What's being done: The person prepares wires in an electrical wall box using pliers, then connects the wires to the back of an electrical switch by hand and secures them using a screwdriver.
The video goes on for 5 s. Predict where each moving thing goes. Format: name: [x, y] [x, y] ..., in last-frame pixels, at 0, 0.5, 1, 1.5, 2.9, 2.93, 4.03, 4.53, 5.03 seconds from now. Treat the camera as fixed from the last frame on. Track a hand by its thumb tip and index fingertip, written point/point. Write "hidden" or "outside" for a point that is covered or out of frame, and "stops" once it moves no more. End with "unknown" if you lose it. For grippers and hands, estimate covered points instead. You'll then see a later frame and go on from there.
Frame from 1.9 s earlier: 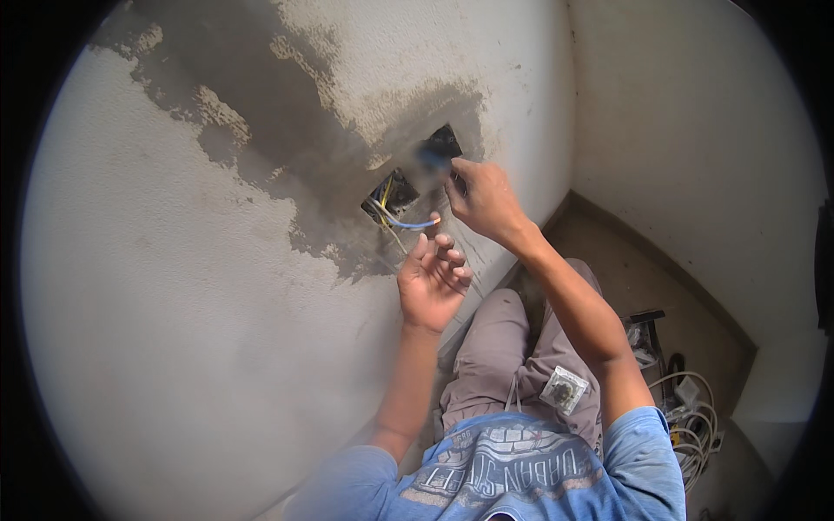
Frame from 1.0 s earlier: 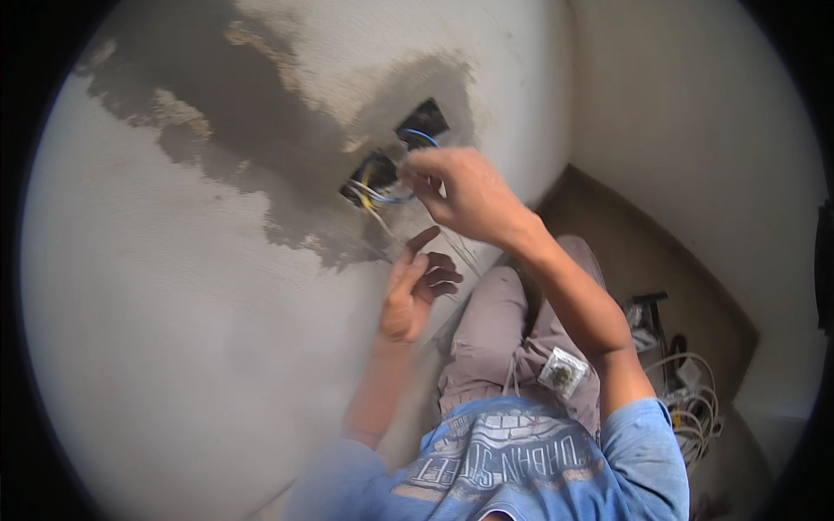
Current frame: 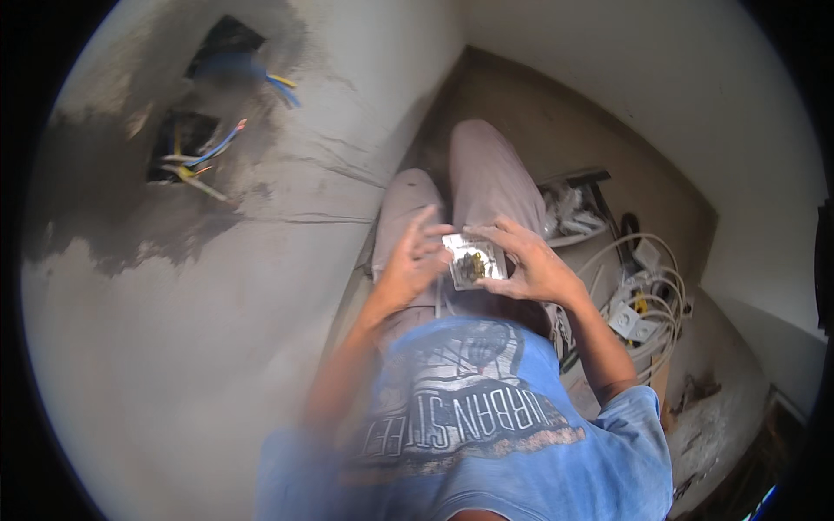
white square electrical socket: [474, 262] [283, 262] [297, 257] [311, 260] [257, 217] [257, 215] [245, 218] [227, 220] [229, 215]
gray-white wire: [202, 186] [202, 186] [202, 186] [202, 186] [195, 171] [193, 172] [197, 174] [198, 171] [202, 166]
blue and brown two-core cable: [215, 150] [215, 150] [210, 155] [199, 133] [142, 121] stops
left hand: [450, 249]/[441, 214] [263, 290]/[272, 248] [285, 269]/[289, 240] [300, 266]/[307, 236] [305, 215]/[271, 189] [305, 214]/[271, 189] [293, 209]/[267, 180] [278, 204]/[255, 181] [276, 199]/[257, 173]
right hand: [491, 284]/[475, 229] [275, 190]/[270, 171] [236, 165]/[215, 138] [241, 114]/[218, 111] [224, 180]/[249, 166] [222, 182]/[248, 168] [230, 180]/[249, 169] [227, 176]/[249, 163] [232, 170]/[253, 161]

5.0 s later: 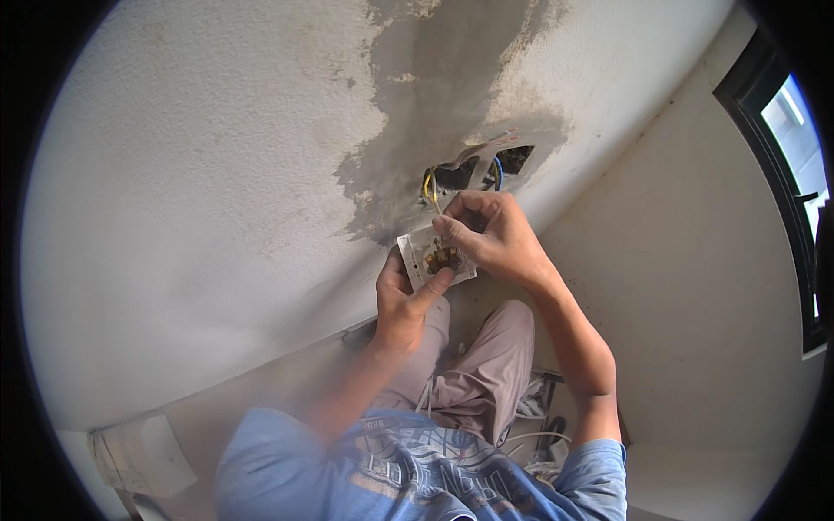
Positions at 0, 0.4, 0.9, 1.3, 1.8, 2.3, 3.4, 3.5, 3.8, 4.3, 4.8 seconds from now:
white square electrical socket: [437, 257] [434, 258] [438, 258] [442, 258] [450, 257] [457, 255] [454, 272] [452, 270] [440, 277] [401, 284] [409, 277]
yellow wire: [426, 186] [426, 186] [426, 186] [426, 186] [426, 186] [426, 186] [426, 186] [426, 186] [426, 186] [422, 190] [450, 189]
left hand: [448, 271]/[429, 234] [448, 273]/[426, 236] [449, 271]/[428, 236] [449, 273]/[434, 237] [448, 266]/[447, 242] [446, 265]/[452, 240] [405, 256]/[447, 245] [424, 279]/[442, 251] [437, 275]/[442, 252] [406, 287]/[404, 256] [419, 283]/[407, 252]
right hand: [441, 224]/[450, 232] [438, 224]/[450, 234] [441, 224]/[452, 233] [446, 222]/[457, 235] [486, 214]/[485, 216] [493, 231]/[475, 233] [475, 244]/[469, 233] [476, 246]/[468, 234] [483, 239]/[473, 225] [428, 194]/[424, 203] [454, 219]/[464, 217]

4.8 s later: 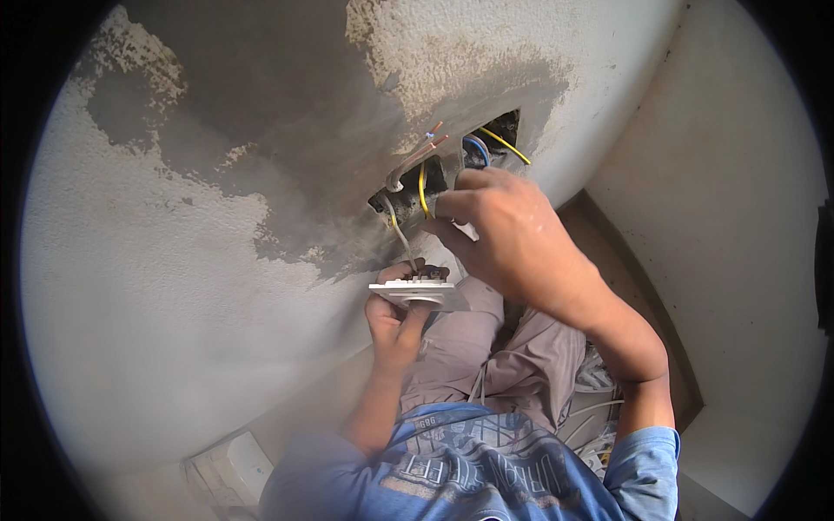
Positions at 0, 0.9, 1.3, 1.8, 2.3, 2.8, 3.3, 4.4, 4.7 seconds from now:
white square electrical socket: [417, 290] [465, 270] [476, 272] [467, 262] [457, 258] stops
yellow wire: [422, 195] [424, 203] [422, 203] [417, 198] [417, 201] [419, 199] [416, 201] [410, 197] [408, 212]
left hand: [427, 296]/[411, 263] [470, 275]/[453, 248] [485, 272]/[468, 250] [483, 259]/[461, 234] [471, 258]/[453, 233] [470, 255]/[452, 234] [462, 253]/[447, 232] [468, 254]/[460, 229] [464, 260]/[457, 229]
right hand: [438, 228]/[452, 221] [442, 219]/[452, 215] [444, 223]/[450, 214] [447, 220]/[447, 209] [444, 221]/[446, 210] [447, 220]/[446, 211] [450, 224]/[442, 208] [425, 216]/[448, 224] [441, 204]/[456, 218]

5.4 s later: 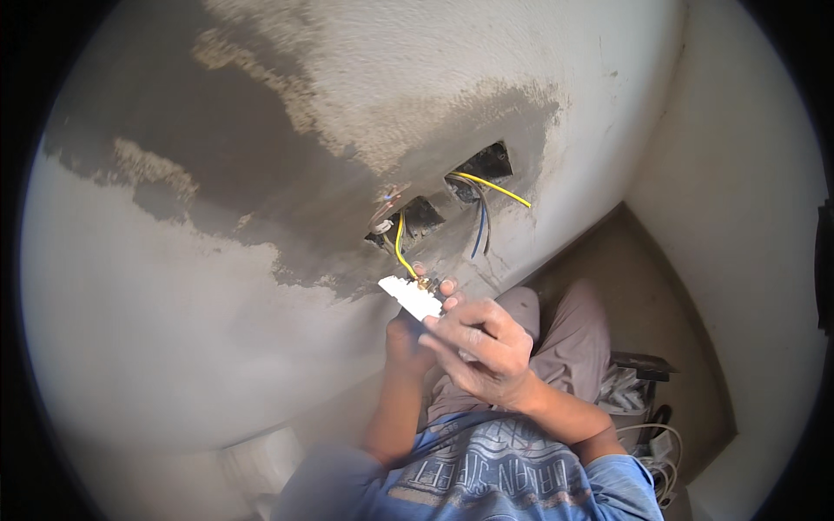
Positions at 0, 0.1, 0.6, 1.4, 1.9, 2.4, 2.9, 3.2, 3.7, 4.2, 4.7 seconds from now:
white square electrical socket: [413, 298] [409, 306] [400, 324] [465, 319] [535, 419] [530, 410] stops
gray-handled pliers: hidden hidden hidden hidden [589, 474] [559, 455] [587, 440] [652, 403] [466, 328] [458, 323] [461, 308]
gray-white wire: [391, 245] [391, 245] [391, 245] [391, 245] [401, 237] [411, 229] [420, 222] [426, 226] [435, 233] [440, 232] [429, 227]
left hand: [407, 303]/[415, 268] [395, 309]/[410, 274] [364, 319]/[408, 283] [452, 326]/[455, 298] [391, 310]/[397, 298] [385, 211]/[399, 190] [407, 225]/[429, 211] [421, 239]/[439, 231] [423, 229]/[440, 222] [426, 228]/[445, 220] [423, 232]/[435, 218]
right hand: [429, 342]/[436, 320] [429, 355]/[437, 332] [451, 379]/[432, 354] [494, 353]/[505, 336] [552, 414]/[550, 408] [553, 462]/[567, 462] [571, 455]/[581, 451] [621, 413]/[637, 397] [445, 334]/[443, 322] [433, 322]/[436, 313] [438, 306]/[434, 304]

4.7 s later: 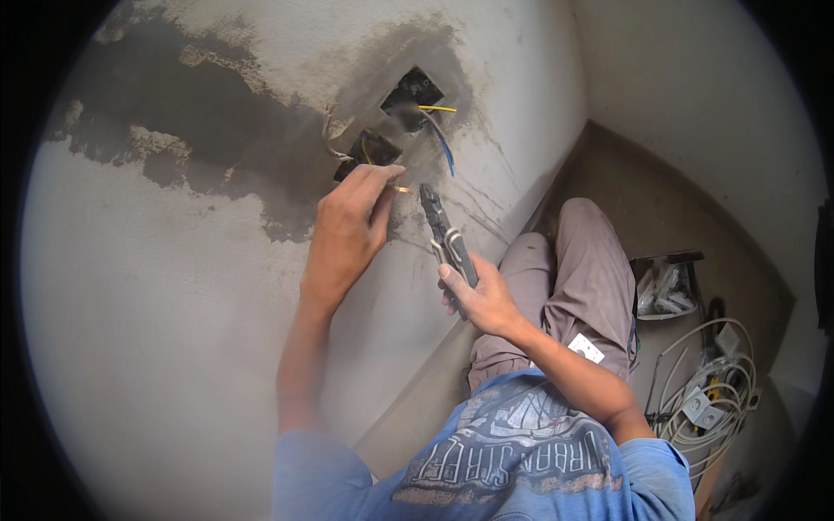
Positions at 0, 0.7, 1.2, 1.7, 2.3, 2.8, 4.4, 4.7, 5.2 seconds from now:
white square electrical socket: [585, 350] [585, 350] [585, 350] [585, 350] [585, 350] [578, 356] [459, 229] [449, 215] [444, 220]
gray-handled pliers: [446, 241] [446, 251] [447, 254] [574, 242] [640, 398] hidden hidden hidden hidden
gray-white wire: [390, 178] [404, 189] [405, 188] [388, 187] [378, 185] [363, 194] [372, 190] stops
left hand: [392, 191]/[397, 174] [386, 196]/[400, 187] [391, 197]/[403, 189] [388, 200]/[398, 183] [373, 196]/[393, 190] [367, 207]/[383, 204] [405, 205]/[410, 198] [412, 204]/[415, 195] [413, 203]/[414, 196]
right hand: [439, 267]/[439, 271] [425, 277]/[420, 286] [423, 275]/[419, 281] [553, 280]/[545, 264] [636, 410]/[645, 407] [602, 352]/[617, 326] [476, 229]/[497, 209] [466, 218]/[491, 197] [463, 223]/[488, 200]

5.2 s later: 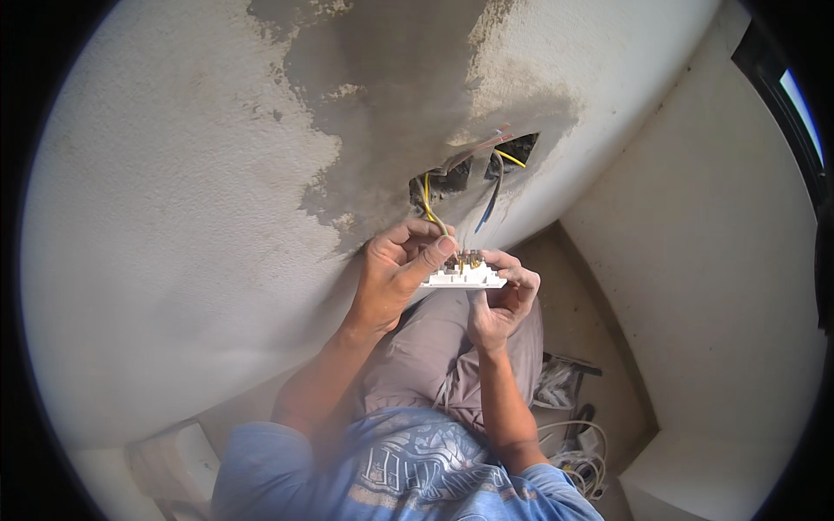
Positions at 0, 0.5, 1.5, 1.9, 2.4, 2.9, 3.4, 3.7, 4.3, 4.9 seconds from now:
white square electrical socket: [464, 275] [453, 276] [396, 295] [399, 300] [418, 300] [410, 303] [408, 307] [396, 307] [384, 307] [387, 314]
yellow wire: [427, 195] [427, 195] [432, 224] [430, 218] [418, 206] [411, 203] [417, 196] [430, 187] [426, 189] [424, 193]
left hand: [448, 245]/[448, 236] [424, 239]/[445, 234] [367, 285]/[400, 273] [342, 284]/[403, 270] [381, 277]/[400, 235] [394, 287]/[403, 259] [358, 291]/[401, 272] [338, 289]/[391, 265] [327, 290]/[381, 276] [329, 284]/[382, 266]
right hand: [464, 280]/[502, 274] [470, 286]/[502, 283] [452, 230]/[444, 227] [451, 236]/[426, 227] [439, 245]/[428, 228] [447, 254]/[443, 239] [442, 234]/[439, 219] [447, 250]/[432, 235] [453, 248]/[427, 237] [450, 269]/[438, 251]

